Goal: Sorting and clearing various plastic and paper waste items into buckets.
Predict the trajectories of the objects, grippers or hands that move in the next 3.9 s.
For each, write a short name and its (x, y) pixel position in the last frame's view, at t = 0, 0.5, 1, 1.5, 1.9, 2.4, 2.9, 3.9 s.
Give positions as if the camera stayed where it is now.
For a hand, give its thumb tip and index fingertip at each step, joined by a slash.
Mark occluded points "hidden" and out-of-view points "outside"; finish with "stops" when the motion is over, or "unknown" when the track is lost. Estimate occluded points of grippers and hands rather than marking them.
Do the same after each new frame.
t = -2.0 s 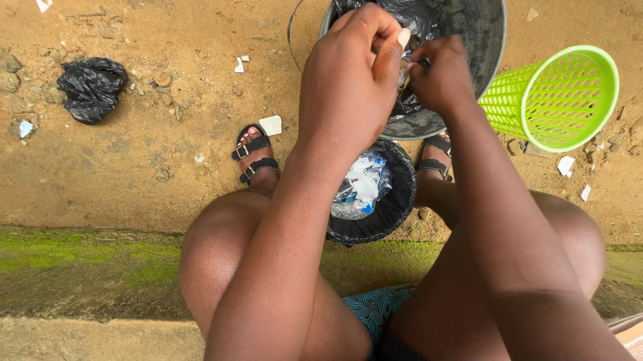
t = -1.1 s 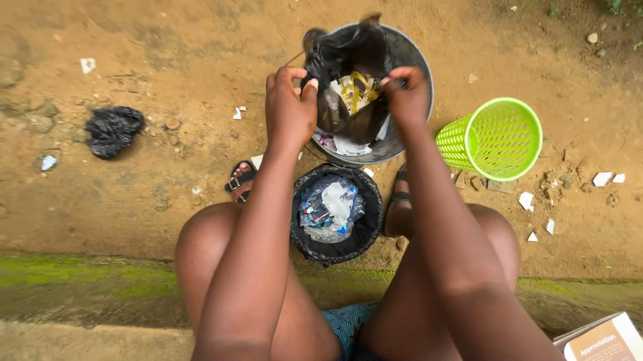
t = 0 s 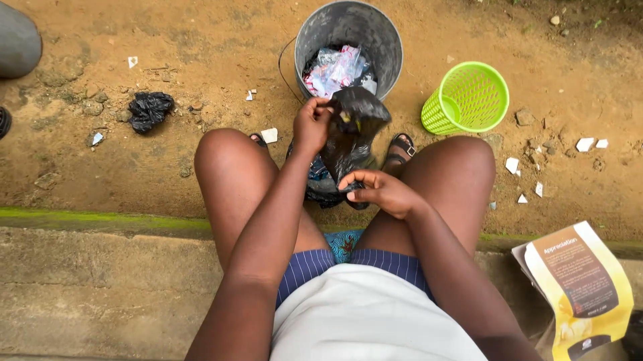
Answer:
black plastic bag with yellow scraps: (352, 132) (355, 145) (368, 143) (361, 134) (365, 149) (366, 153) (372, 148) (358, 156)
left hand: (332, 110)/(329, 104) (351, 146)/(336, 130) (353, 124)/(346, 124) (333, 110)/(336, 105) (351, 114)/(359, 111) (366, 133)/(365, 118) (369, 141)/(371, 138) (347, 127)/(354, 126)
right hand: (350, 197)/(343, 191) (389, 135)/(390, 119) (407, 116)/(410, 119) (390, 122)/(389, 125) (392, 116)/(390, 112) (366, 135)/(359, 126) (388, 115)/(381, 109) (368, 138)/(362, 131)

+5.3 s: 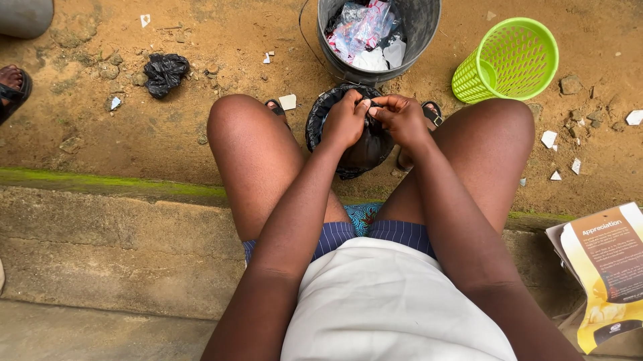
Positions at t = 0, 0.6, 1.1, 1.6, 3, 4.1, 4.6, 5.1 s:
black plastic bag with yellow scraps: (370, 140) (361, 139) (364, 135) (371, 124) (355, 127) (358, 132) stops
clear blue-printed water sachet: (362, 26) (362, 26) (362, 26) (362, 26) (362, 26) (362, 26) (370, 35) outside
left hand: (367, 101)/(360, 102) (356, 103)/(351, 107) (373, 118)/(367, 124) (357, 121)/(353, 112) outside outside outside outside
right hand: (371, 112)/(368, 103) (371, 118)/(369, 115) (378, 112)/(372, 116) (391, 104)/(387, 109) (336, 153)/(342, 138) (357, 34)/(360, 46) (376, 49)/(383, 36) outside

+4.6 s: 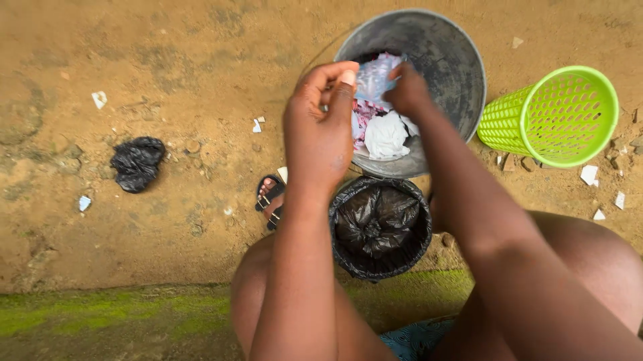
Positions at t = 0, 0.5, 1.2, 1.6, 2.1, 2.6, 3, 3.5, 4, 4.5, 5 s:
clear blue-printed water sachet: (378, 78) (464, 101) (442, 75) (433, 66) (438, 69) (441, 108) (460, 67) (461, 59) (475, 59) (474, 60) (489, 58)
left hand: (353, 78)/(357, 70) (419, 102)/(401, 78) (428, 103)/(423, 88) (401, 84)/(397, 75) (413, 110)/(398, 112) (403, 120)/(395, 113) (422, 118)/(385, 89) (404, 106)/(399, 108) (401, 106)/(396, 107) (408, 117)/(398, 105) (403, 117)/(399, 113)
right hand: (387, 98)/(395, 79) (476, 126)/(483, 106) (462, 102)/(470, 85) (481, 89)/(489, 85) (482, 92)/(513, 30) (474, 92)/(480, 93) (500, 73)/(505, 67) (514, 68)/(522, 60) (492, 81)/(506, 69) (497, 80)/(500, 72) (514, 65)/(520, 53)

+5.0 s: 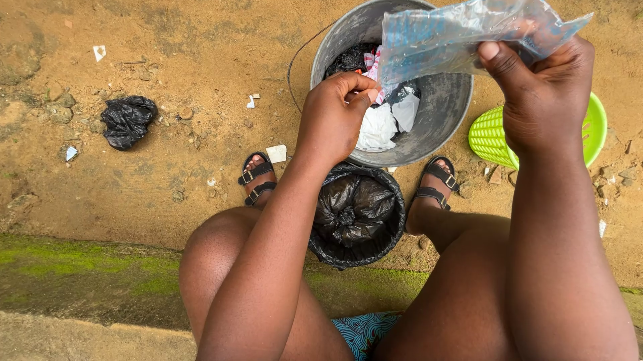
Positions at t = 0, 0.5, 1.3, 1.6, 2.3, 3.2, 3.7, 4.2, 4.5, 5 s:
clear blue-printed water sachet: (467, 42) (460, 40) (453, 44) (453, 47) (412, 93) (343, 219) (341, 196) (334, 195) (334, 196) (348, 204)
left hand: (376, 93)/(375, 90) (382, 92)/(376, 92) (385, 88)/(376, 89) (384, 88)/(377, 89) (340, 67)/(341, 55) (340, 60)/(340, 75) (341, 64)/(341, 81) unknown
right hand: (482, 47)/(489, 34) (472, 55)/(484, 43) (469, 56)/(479, 45) (466, 56)/(478, 48) (432, 100)/(431, 85) (347, 242)/(357, 228) (342, 238)/(345, 222) (333, 233)/(338, 217) (333, 229)/(336, 212) (363, 116)/(369, 113)

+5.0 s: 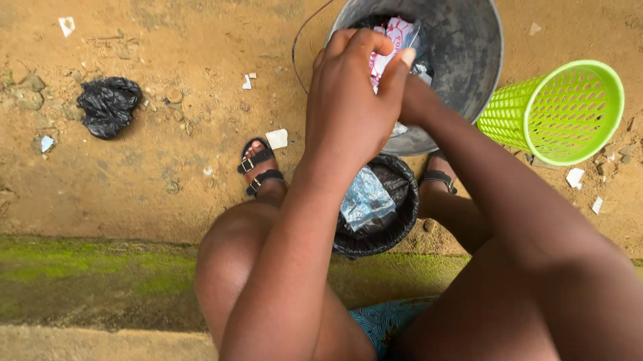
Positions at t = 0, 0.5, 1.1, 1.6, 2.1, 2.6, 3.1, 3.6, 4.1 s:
clear blue-printed water sachet: (414, 42) (405, 28) (556, 75) (601, 73) (621, 52) (603, 54) (597, 43) (610, 46) (567, 64)
left hand: (410, 57)/(388, 49) (406, 46)/(392, 48) (444, 48)/(436, 34) (408, 13)/(409, 22) (442, 70)/(437, 67) (427, 56)/(424, 61) (422, 65)/(433, 64) (417, 62)/(420, 55) (393, 58)/(399, 56)
right hand: (380, 103)/(385, 100) (405, 57)/(410, 55) (580, 59)/(589, 40) (536, 56)/(538, 40) (555, 43)/(584, 30) (558, 30)/(576, 22) (575, 18)/(604, 7) (567, 22)/(596, 5) (535, 41)/(557, 26)

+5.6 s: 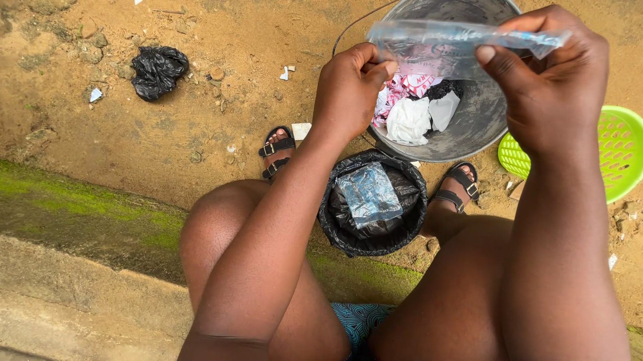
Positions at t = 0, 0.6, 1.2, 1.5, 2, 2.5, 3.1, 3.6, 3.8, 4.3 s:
left hand: (392, 66)/(392, 68) (415, 66)/(402, 67) (411, 64)/(399, 68) (409, 60)/(401, 70) (394, 74)/(396, 66) (397, 73)/(392, 80) (390, 73)/(392, 71) (384, 73)/(390, 73) stops
right hand: (478, 50)/(500, 43) (474, 54)/(493, 44) (473, 53)/(487, 49) (469, 51)/(487, 48) (476, 48)/(491, 42) (476, 48)/(487, 40) (472, 53)/(492, 42) (470, 51)/(489, 46) stops

